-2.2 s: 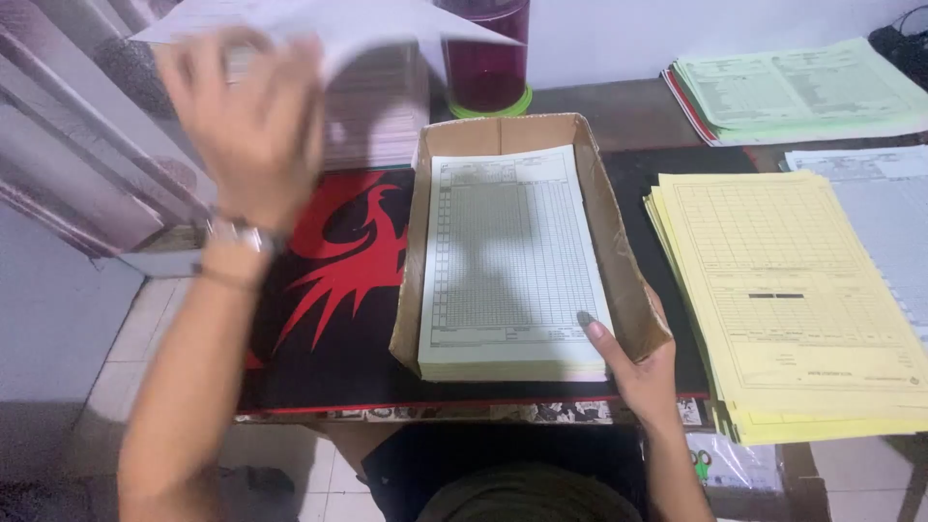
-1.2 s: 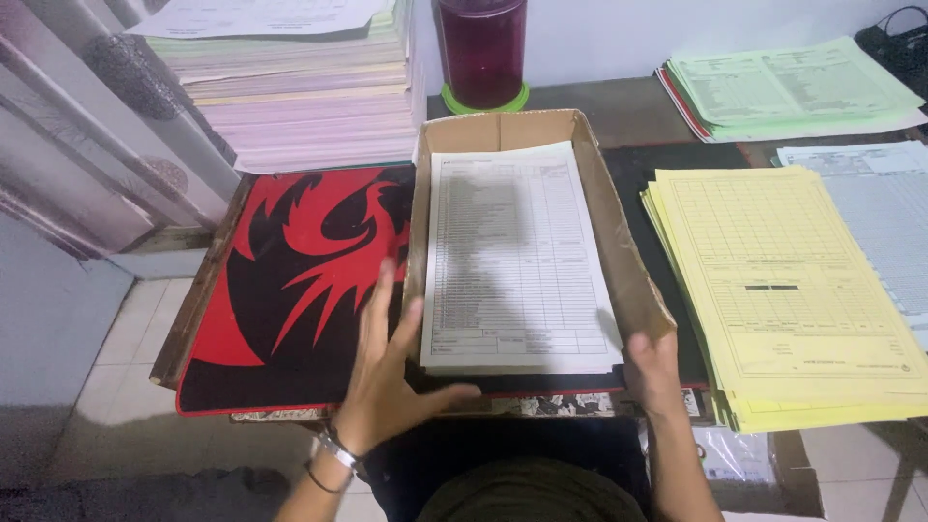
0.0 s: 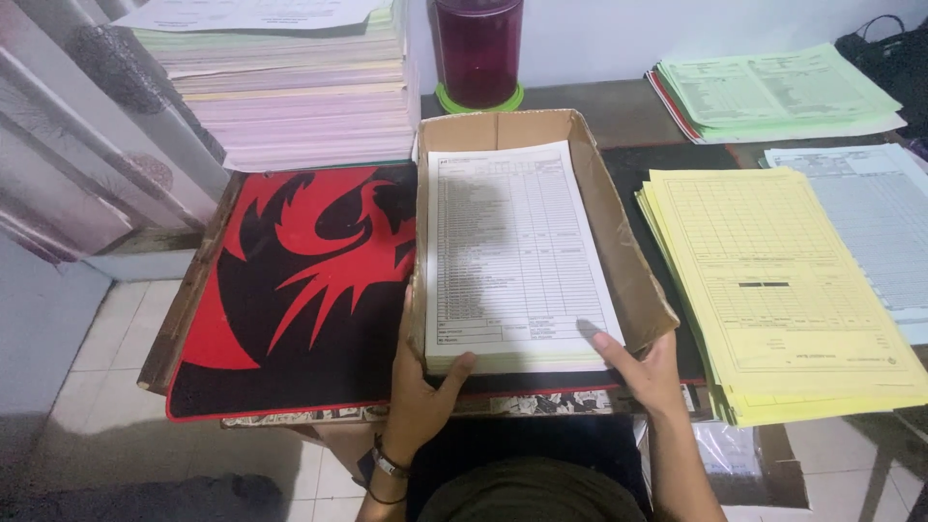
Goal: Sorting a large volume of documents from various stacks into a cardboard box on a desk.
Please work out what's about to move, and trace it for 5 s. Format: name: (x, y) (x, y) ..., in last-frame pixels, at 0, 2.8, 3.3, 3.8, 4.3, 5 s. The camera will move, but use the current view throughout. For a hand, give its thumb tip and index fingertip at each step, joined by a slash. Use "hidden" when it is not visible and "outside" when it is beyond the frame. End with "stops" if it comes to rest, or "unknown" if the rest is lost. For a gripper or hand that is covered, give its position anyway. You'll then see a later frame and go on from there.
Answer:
light blue grid sheet: (870, 222) (874, 189) (756, 244) (759, 250) (757, 257) (750, 253)
yellow form sheet: (770, 278) (770, 278) (770, 278) (770, 278) (763, 365) (776, 325)
left hand: (470, 354)/(417, 291) (466, 351)/(423, 298) (467, 357)/(430, 304) (468, 359)/(427, 307) (468, 358)/(408, 298) (468, 358)/(416, 301)
right hand: (593, 337)/(618, 278) (865, 338)/(905, 285) (792, 373)/(761, 330) (764, 407)/(764, 345) (778, 384)/(777, 372) (810, 352)/(825, 350)

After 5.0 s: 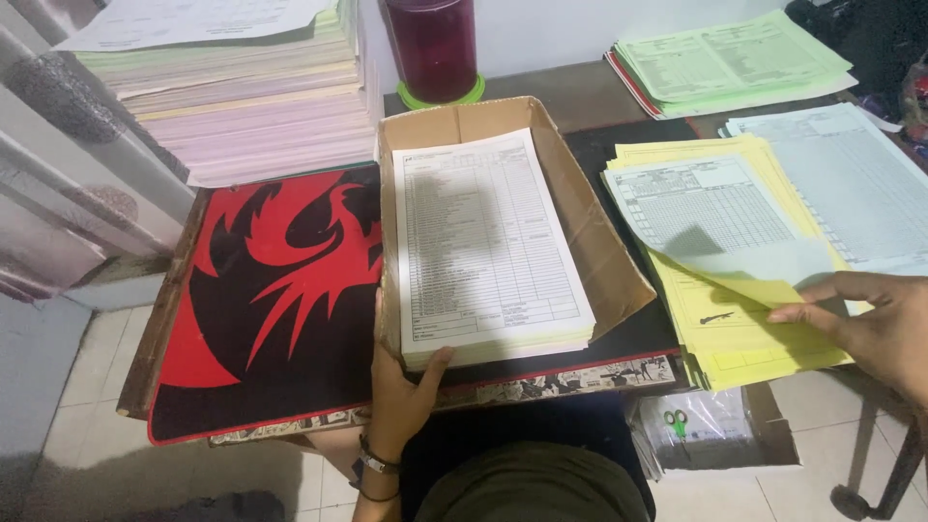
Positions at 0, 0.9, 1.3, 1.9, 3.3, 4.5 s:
light blue grid sheet: (713, 220) (732, 201) (734, 177) hidden (479, 238) (479, 238)
yellow form sheet: (742, 287) (762, 258) (786, 238) (781, 156) hidden hidden
left hand: (448, 350)/(392, 299) (449, 349)/(386, 295) (450, 349)/(388, 294) (449, 350)/(380, 294) (448, 355)/(379, 296) (285, 45)/(290, 15)
right hand: (778, 310)/(791, 307) (803, 276)/(813, 262) (843, 243)/(865, 238) (853, 172)/(866, 172) (574, 336)/(596, 278) (556, 318)/(579, 252)

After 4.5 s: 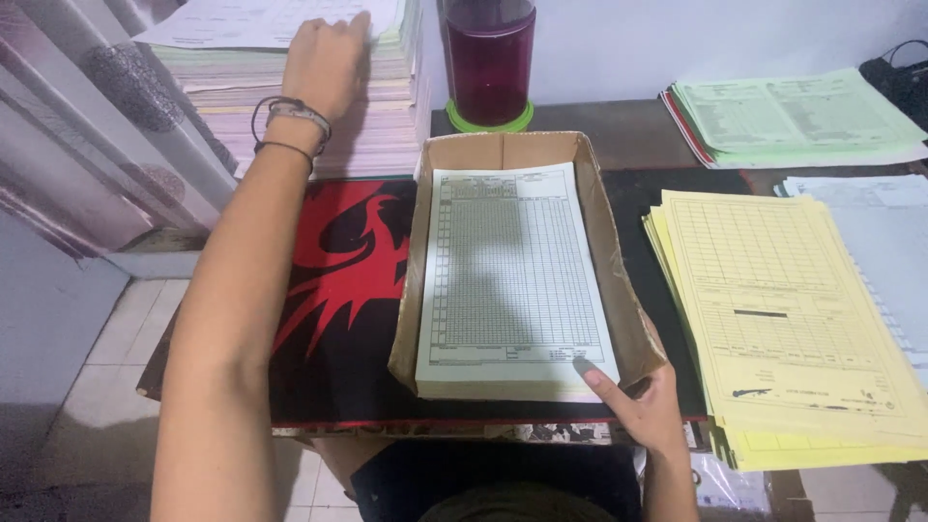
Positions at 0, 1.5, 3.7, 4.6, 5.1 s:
white form with boxed grid: (268, 20) (512, 217) (531, 272) stops
left hand: (351, 59)/(360, 31) (438, 304)/(436, 292) (479, 385)/(422, 310) (482, 383)/(445, 325) (482, 384)/(440, 320)
right hand: (585, 370)/(618, 302) (611, 373)/(614, 323) unknown

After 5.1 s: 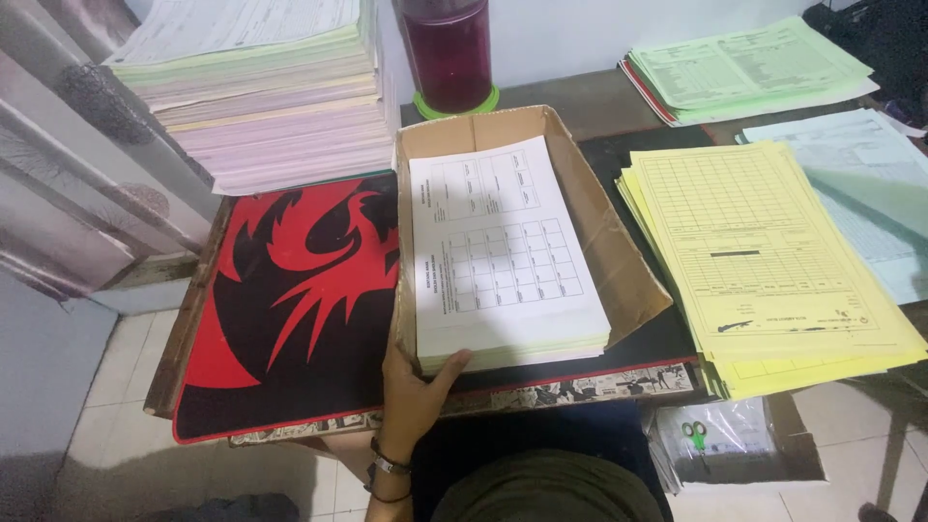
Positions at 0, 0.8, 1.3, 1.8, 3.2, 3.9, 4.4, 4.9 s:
light blue grid sheet: hidden (777, 185) (714, 217) (726, 222) (763, 232) (808, 189) (762, 156) (509, 236)
yellow form sheet with ink smear: (747, 249) (747, 249) (747, 249) (747, 249) (741, 309) (800, 240) (749, 198) (580, 241)
left hand: (467, 351)/(420, 298) (468, 351)/(410, 292) (469, 352)/(412, 292) (469, 353)/(409, 293) (470, 352)/(411, 292) (472, 351)/(408, 289) stops

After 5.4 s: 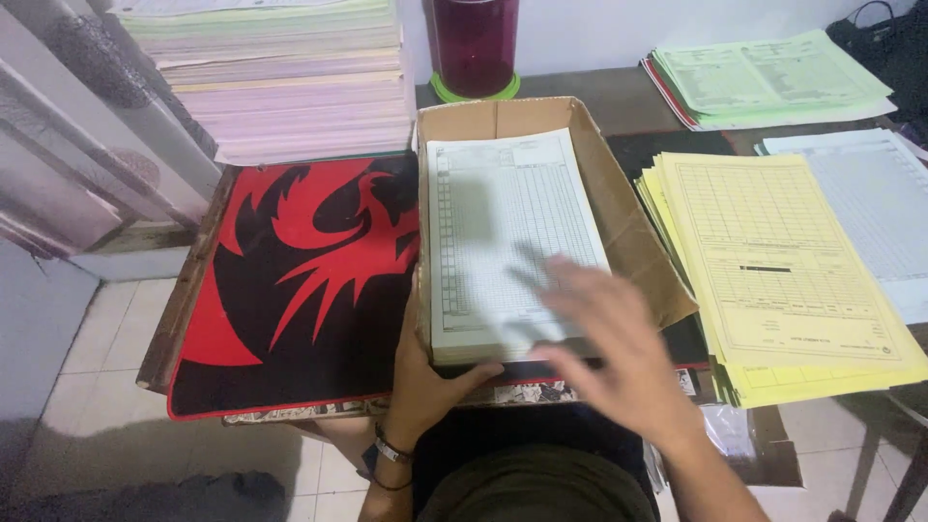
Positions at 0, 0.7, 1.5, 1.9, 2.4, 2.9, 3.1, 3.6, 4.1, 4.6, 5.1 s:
white two-section form: (254, 4) (254, 4) (254, 4) (254, 4) outside outside outside outside outside outside outside
left hand: (498, 364)/(419, 275) (481, 344)/(420, 274) (398, 242)/(407, 246) (342, 34)/outside (312, 3)/(314, 5) (336, 4)/(319, 4) (337, 7)/(319, 2) outside outside outside outside
right hand: (539, 345)/(543, 283) (575, 336)/(607, 273) (607, 299)/(628, 246) (603, 293)/(625, 245) stops

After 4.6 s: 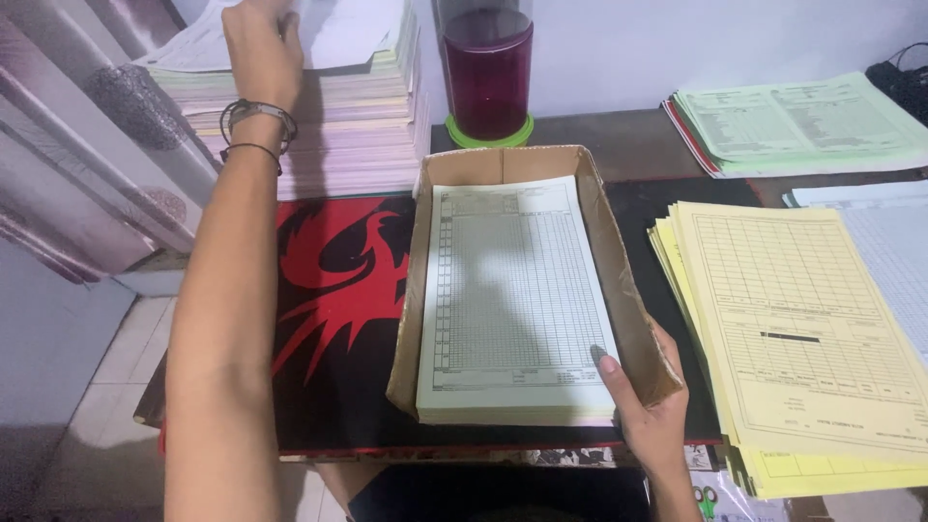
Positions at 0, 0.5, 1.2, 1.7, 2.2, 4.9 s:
white two-section form: (297, 26) (400, 22) (505, 293) (517, 293) stops
light blue grid sheet: (889, 249) (889, 249) (889, 249) (889, 249) (889, 249) (810, 273)
left hand: (278, 18)/(281, 33) (353, 69)/(373, 56) (419, 378)/(442, 372) (470, 449)/(397, 326) (472, 410)/(398, 321) (464, 413)/(408, 330)
right hand: (605, 362)/(632, 313) (606, 365)/(635, 315) (612, 370)/(637, 322) (600, 437)/(612, 346) (591, 397)/(630, 325) (865, 430)/(882, 353)

